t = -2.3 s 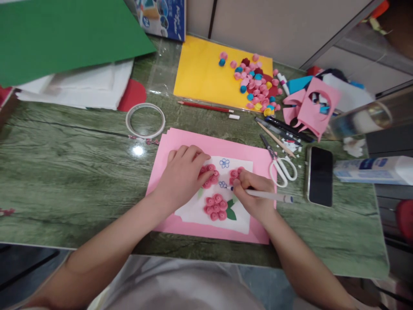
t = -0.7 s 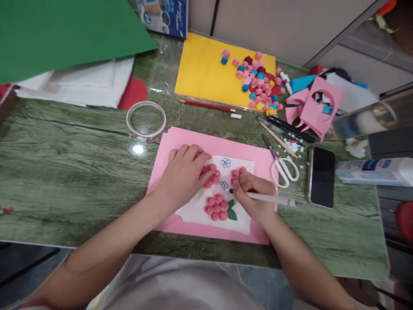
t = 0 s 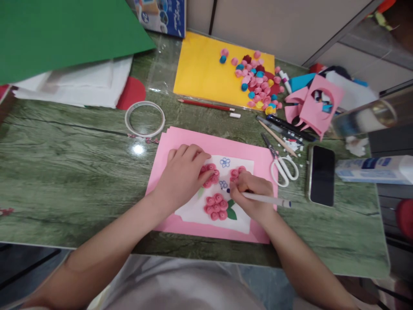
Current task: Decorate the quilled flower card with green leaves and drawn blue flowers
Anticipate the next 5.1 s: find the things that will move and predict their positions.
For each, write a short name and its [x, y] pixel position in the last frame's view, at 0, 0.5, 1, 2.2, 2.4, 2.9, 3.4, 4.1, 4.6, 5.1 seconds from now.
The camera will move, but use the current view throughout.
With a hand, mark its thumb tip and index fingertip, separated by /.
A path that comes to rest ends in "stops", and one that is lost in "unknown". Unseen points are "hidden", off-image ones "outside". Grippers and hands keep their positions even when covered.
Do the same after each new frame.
white marker with blue tip: [259, 197] [261, 195] [257, 195] [255, 195] [254, 195] [257, 195] [302, 178] [291, 250] [276, 198] [268, 199]
white card with pink quilled flowers: [217, 193] [217, 193] [217, 193] [217, 193] [217, 193] [217, 193] [217, 193] [217, 195] [203, 171] [203, 172]
left hand: [212, 170]/[210, 160] [212, 170]/[210, 160] [212, 170]/[210, 160] [211, 170]/[209, 160] [211, 170]/[209, 160] [211, 170]/[209, 161] [211, 170]/[209, 160] [192, 156]/[203, 149] [169, 145]/[183, 136] [192, 167]/[197, 164]
right hand: [233, 185]/[247, 200] [236, 183]/[250, 198] [232, 181]/[242, 196] [230, 182]/[240, 197] [229, 183]/[240, 197] [232, 182]/[245, 197] [284, 164]/[296, 180] [266, 226]/[270, 223] [248, 185]/[253, 191] [245, 183]/[253, 197]

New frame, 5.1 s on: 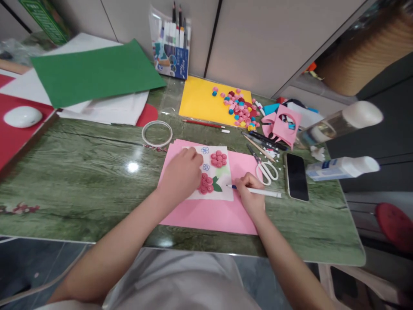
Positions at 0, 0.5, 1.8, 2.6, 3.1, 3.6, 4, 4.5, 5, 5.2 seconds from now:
left hand: [196, 166]/[200, 165] [210, 184]/[211, 188] stops

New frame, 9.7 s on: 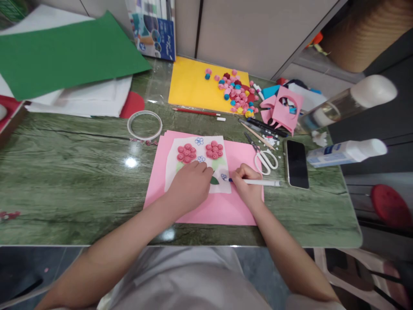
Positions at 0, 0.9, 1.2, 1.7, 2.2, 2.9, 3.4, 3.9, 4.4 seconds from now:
white marker with blue tip: [253, 182] [251, 182] [251, 182] [254, 172] [249, 179] [255, 177] [249, 179] [257, 175] [268, 175]
left hand: [206, 178]/[206, 180] [206, 178]/[206, 181] [205, 178]/[206, 181] [206, 178]/[206, 180] [207, 178]/[207, 181] [207, 178]/[206, 180] [206, 178]/[206, 181] [206, 178]/[206, 181] [175, 147]/[184, 141]
right hand: [233, 174]/[243, 183] [232, 173]/[241, 184] [231, 175]/[241, 185] [234, 169]/[243, 178] [230, 170]/[238, 181] [235, 169]/[243, 180] [229, 171]/[238, 182] [236, 169]/[245, 179] [254, 162]/[259, 164]

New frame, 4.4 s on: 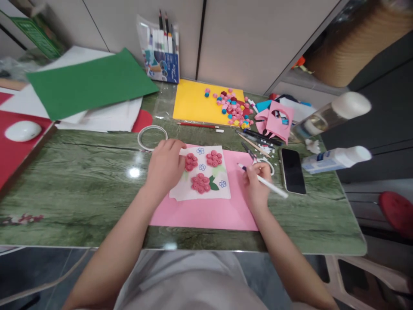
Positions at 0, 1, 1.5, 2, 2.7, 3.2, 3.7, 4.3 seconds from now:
white marker with blue tip: [263, 180] [272, 197] [250, 183] [248, 173] [246, 177] stops
white card with pink quilled flowers: [201, 172] [211, 176] [206, 176] [195, 175] stops
left hand: [179, 157]/[187, 151] [171, 152]/[180, 149] [172, 156]/[181, 152] [172, 153]/[178, 152] [180, 155]/[178, 157] [184, 163]/[178, 158] stops
right hand: [250, 169]/[254, 170] [263, 182]/[260, 178] [239, 170]/[241, 172] [235, 162]/[233, 164] [230, 172]/[238, 179] stops

